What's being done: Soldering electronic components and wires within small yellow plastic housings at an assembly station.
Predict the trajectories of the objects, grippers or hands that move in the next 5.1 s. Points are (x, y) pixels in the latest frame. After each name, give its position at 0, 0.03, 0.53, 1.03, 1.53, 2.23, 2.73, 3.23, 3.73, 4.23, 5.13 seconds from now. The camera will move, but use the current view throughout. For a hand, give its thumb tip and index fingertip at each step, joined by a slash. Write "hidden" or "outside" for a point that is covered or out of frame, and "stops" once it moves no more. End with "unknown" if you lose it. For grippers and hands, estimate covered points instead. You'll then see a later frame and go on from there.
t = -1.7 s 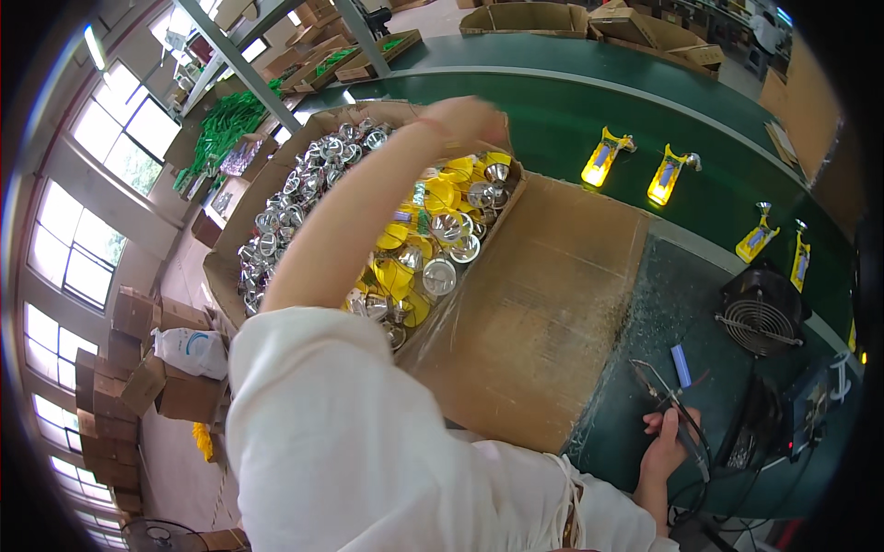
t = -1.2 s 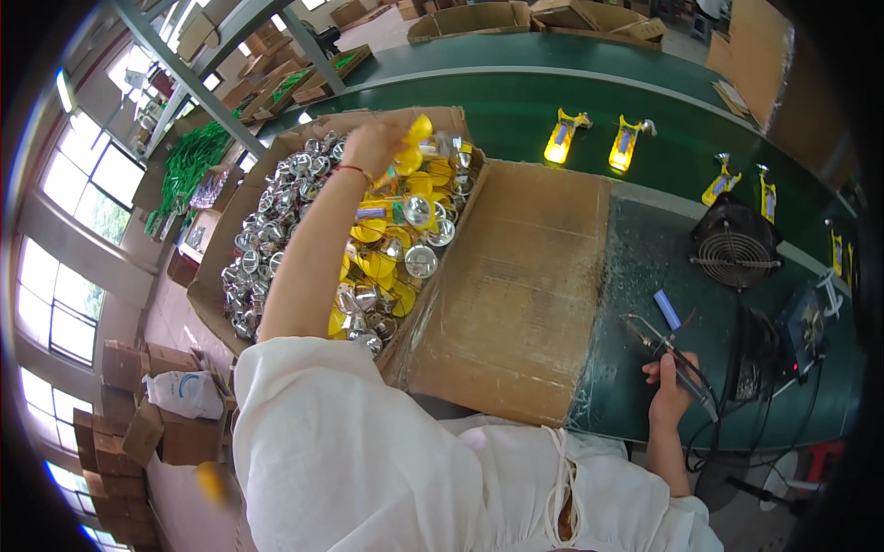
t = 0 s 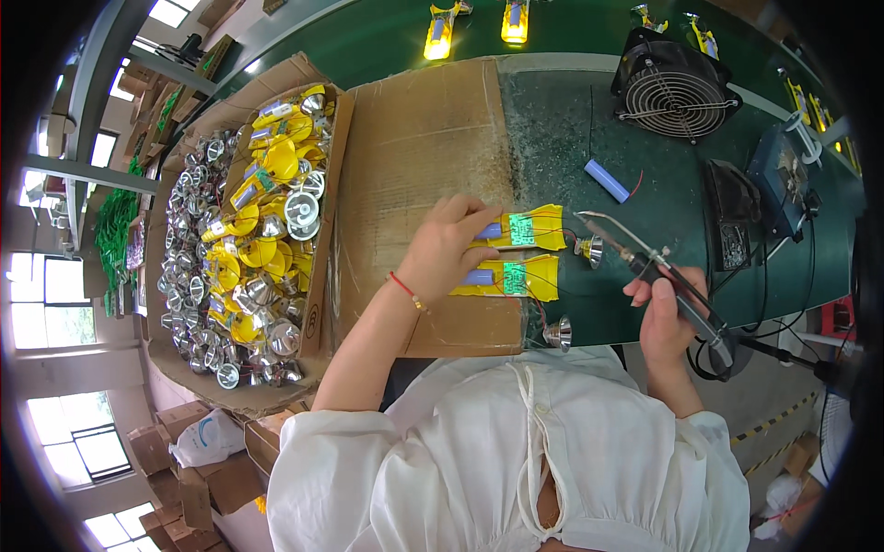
soldering iron with solder feeder: (668, 283) (667, 285) (628, 289) (618, 285) (617, 283) (640, 287) (651, 281) (646, 289) (641, 291) (636, 289) (639, 279)
yellow flashlight housing with battery: (500, 277) (500, 277) (500, 277) (500, 277) (500, 277) (500, 277) (503, 289) (491, 305) stops
left hand: (491, 250)/(499, 211) (491, 248)/(500, 210) (506, 234)/(506, 225) (502, 230)/(500, 225) (501, 230)/(500, 227) (503, 231)/(501, 229) (501, 314)/(496, 269) (446, 227)/(450, 211) (500, 224)/(501, 219) (497, 238)/(496, 236) (496, 238)/(493, 235)
right hand: (661, 278)/(665, 267) (654, 280)/(659, 268) (604, 277)/(612, 268) (593, 269)/(601, 263) (589, 266)/(595, 261) (613, 268)/(617, 268) (626, 260)/(628, 258) (622, 272)/(628, 268) (615, 278)/(622, 270) (603, 275)/(610, 267) (613, 263)/(617, 259)

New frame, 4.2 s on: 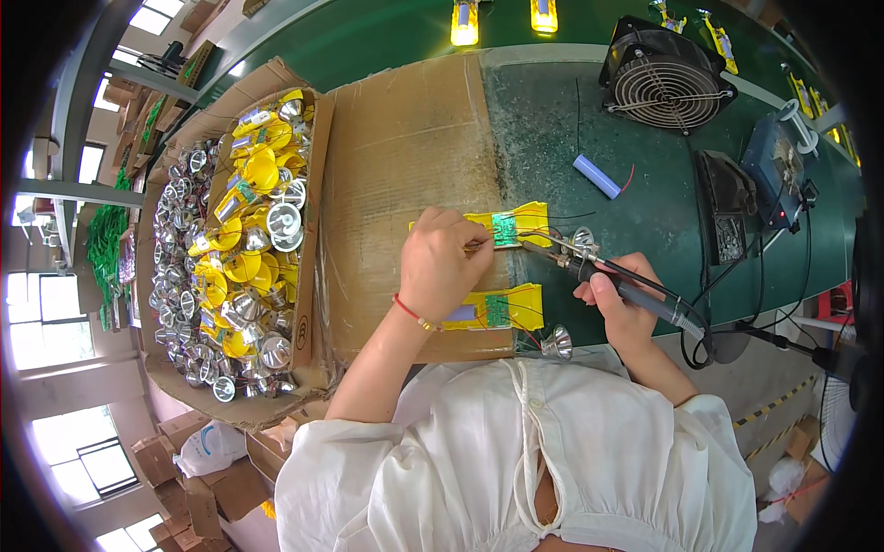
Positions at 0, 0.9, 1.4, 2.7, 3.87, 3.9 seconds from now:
soldering iron with solder feeder: (628, 288) (631, 278) (632, 278) (657, 266) (601, 311) (601, 311)
yellow flashlight housing with battery: (486, 229) (484, 227) (483, 226) (379, 49) stops
yellow flashlight housing with battery: (483, 310) (483, 310) (483, 310) (466, 279) (466, 264) (466, 264)
left hand: (483, 240)/(482, 238) (482, 240)/(478, 237) (478, 240)/(477, 237) (446, 305)/(458, 254) (469, 270)/(466, 264) (469, 270)/(466, 264)
right hand: (594, 275)/(601, 266) (604, 263)/(608, 258) (607, 264)/(611, 259) (640, 249)/(642, 246) (566, 300)/(574, 290) (565, 299)/(574, 290)

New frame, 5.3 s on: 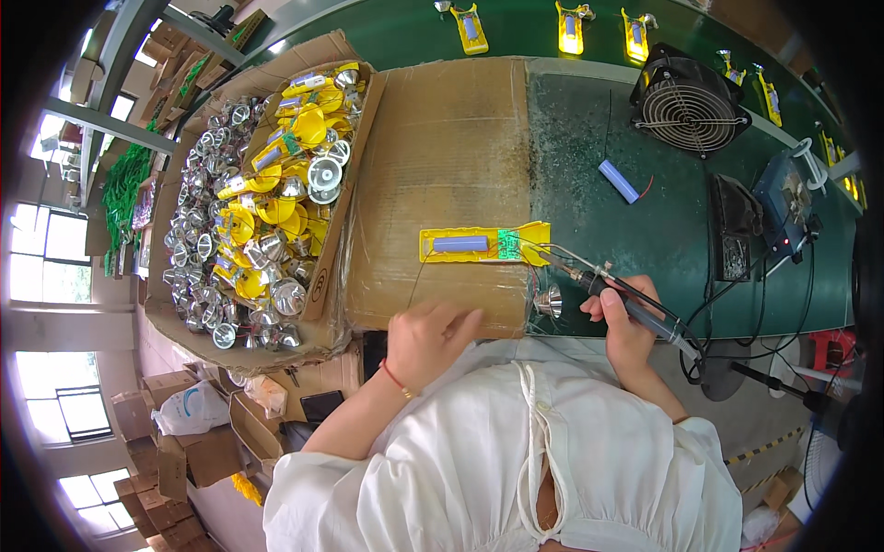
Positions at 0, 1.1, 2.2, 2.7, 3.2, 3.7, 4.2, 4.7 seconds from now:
soldering iron with solder feeder: (630, 304) (622, 301) (626, 303) (632, 307) (645, 306) (648, 309) (644, 307) (641, 307)
yellow flashlight housing with battery: (485, 244) (492, 241) (502, 244) (496, 248) (500, 248) (500, 248) (507, 245) (514, 248)
left hand: (470, 311)/(464, 309) (495, 252)/(495, 248) (509, 255)/(508, 249) (513, 270)/(512, 260) (439, 283)/(435, 271) (467, 298)/(472, 284) (501, 259)/(501, 249) (518, 266)/(517, 259)
right hand: (607, 290)/(612, 284) (594, 286)/(599, 281) (605, 291)/(610, 286) (608, 295)/(614, 288) (627, 291)/(633, 287) (630, 294)/(635, 289) (626, 295)/(632, 290) (618, 292)/(623, 289)

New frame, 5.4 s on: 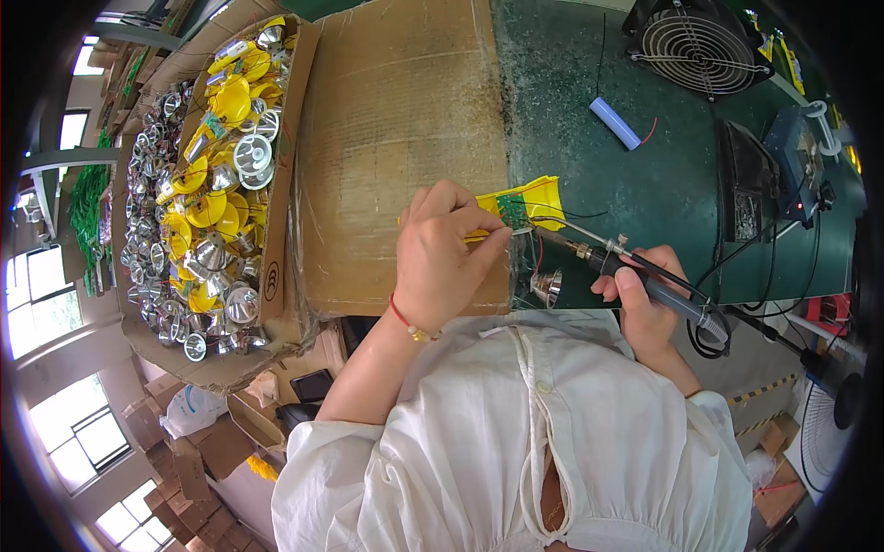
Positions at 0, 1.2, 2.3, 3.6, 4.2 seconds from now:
soldering iron with solder feeder: (646, 283) (649, 286) (661, 286) (671, 240) (675, 228)
yellow flashlight housing with battery: (490, 211) (494, 218) (493, 217) outside outside
left hand: (497, 234)/(494, 226) (504, 234)/(500, 238) (505, 233)/(501, 234) outside (168, 135)/(165, 121)
right hand: (619, 266)/(627, 260) (621, 272)/(628, 264) (640, 269)/(642, 261) (646, 217)/(651, 218) (657, 205)/(657, 204)

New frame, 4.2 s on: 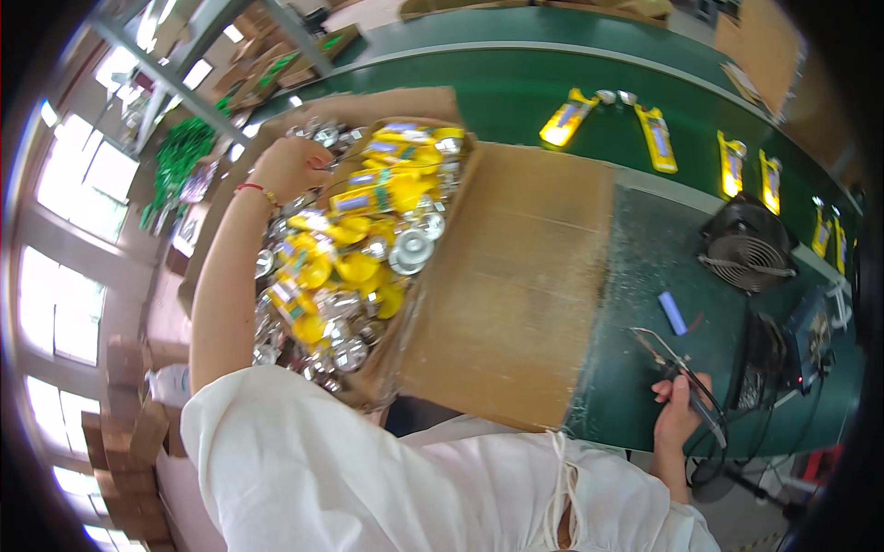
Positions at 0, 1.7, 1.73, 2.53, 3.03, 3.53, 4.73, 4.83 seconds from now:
soldering iron with solder feeder: (691, 392) (703, 410) (704, 408) (701, 405) (681, 385) (658, 371) (680, 396) (682, 398)
yellow flashlight housing with battery: hidden (549, 270) (550, 271) (567, 283) (571, 297) stops
left hand: (331, 174)/(330, 159) (588, 333)/(581, 312) (586, 343)/(579, 321) (547, 301)/(560, 268) (581, 294)/(581, 288) (572, 303)/(570, 301) stops
right hand: (682, 373)/(682, 372) (698, 386)/(695, 391) (699, 387)/(694, 392) (697, 388)/(695, 387) (670, 364)/(673, 357) (635, 351)/(642, 347) (664, 375)/(669, 370) (667, 377)/(671, 372)

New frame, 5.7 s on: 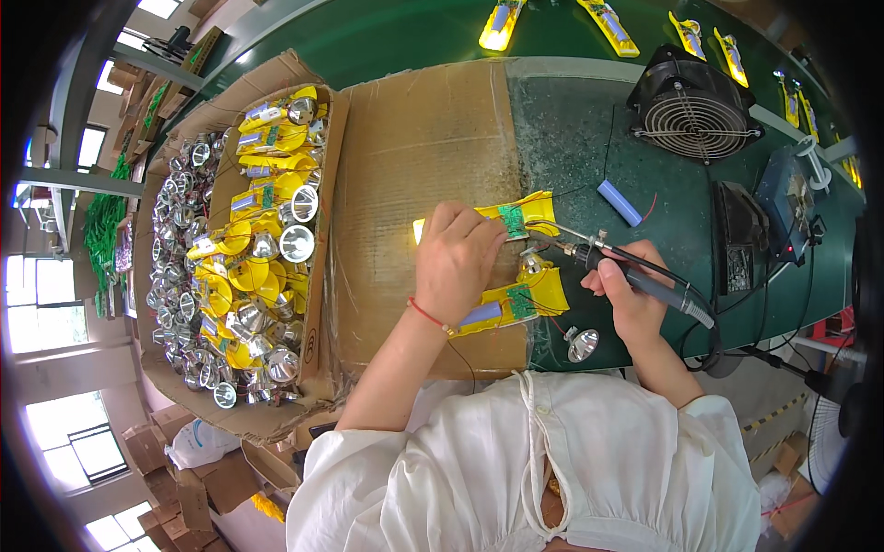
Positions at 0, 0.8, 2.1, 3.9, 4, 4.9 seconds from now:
soldering iron with solder feeder: (633, 276) (628, 279) (672, 265) (668, 287) (667, 290) (684, 296)
yellow flashlight housing with battery: (489, 222) (489, 225) (429, 37) (416, 39) stops
yellow flashlight housing with battery: hidden hidden hidden (415, 119) (434, 142) (494, 190)
left hand: (499, 235)/(498, 228) (501, 239)/(500, 235) (426, 76)/(409, 65) (409, 157)/(414, 124) (435, 172)/(439, 140) (487, 209)/(485, 167)
right hand: (605, 259)/(609, 252) (598, 262)/(602, 257) (662, 249)/(659, 248) (650, 267)/(653, 266) (652, 268)/(654, 267) (672, 273)/(671, 270)

